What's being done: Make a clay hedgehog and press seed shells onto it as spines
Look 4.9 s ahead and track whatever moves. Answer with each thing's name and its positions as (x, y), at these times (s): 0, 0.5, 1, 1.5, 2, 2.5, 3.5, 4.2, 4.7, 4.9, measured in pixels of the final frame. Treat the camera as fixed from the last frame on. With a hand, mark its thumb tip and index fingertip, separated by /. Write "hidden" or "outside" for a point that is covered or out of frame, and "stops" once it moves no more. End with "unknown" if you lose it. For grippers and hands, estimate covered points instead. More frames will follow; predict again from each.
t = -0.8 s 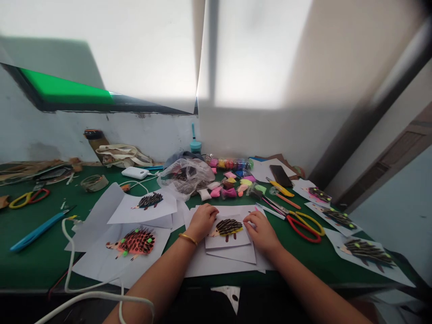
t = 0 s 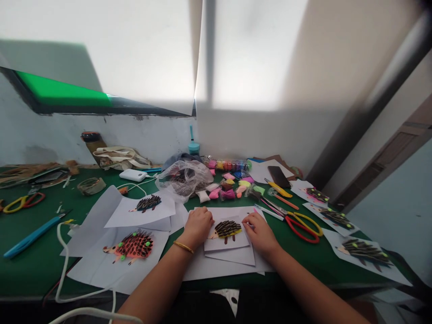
small dark seed shell: (213, 221) (214, 217) (242, 218) (245, 218) (243, 223) (246, 228) (243, 229) stops
left hand: (213, 219)/(211, 221) (213, 217)/(212, 217) (231, 214)/(234, 215) (224, 218)/(225, 219) (225, 218)/(227, 220) (217, 217)/(222, 217) (215, 219)/(220, 218) (215, 219)/(220, 218) (218, 222)/(223, 223) (218, 222)/(223, 223)

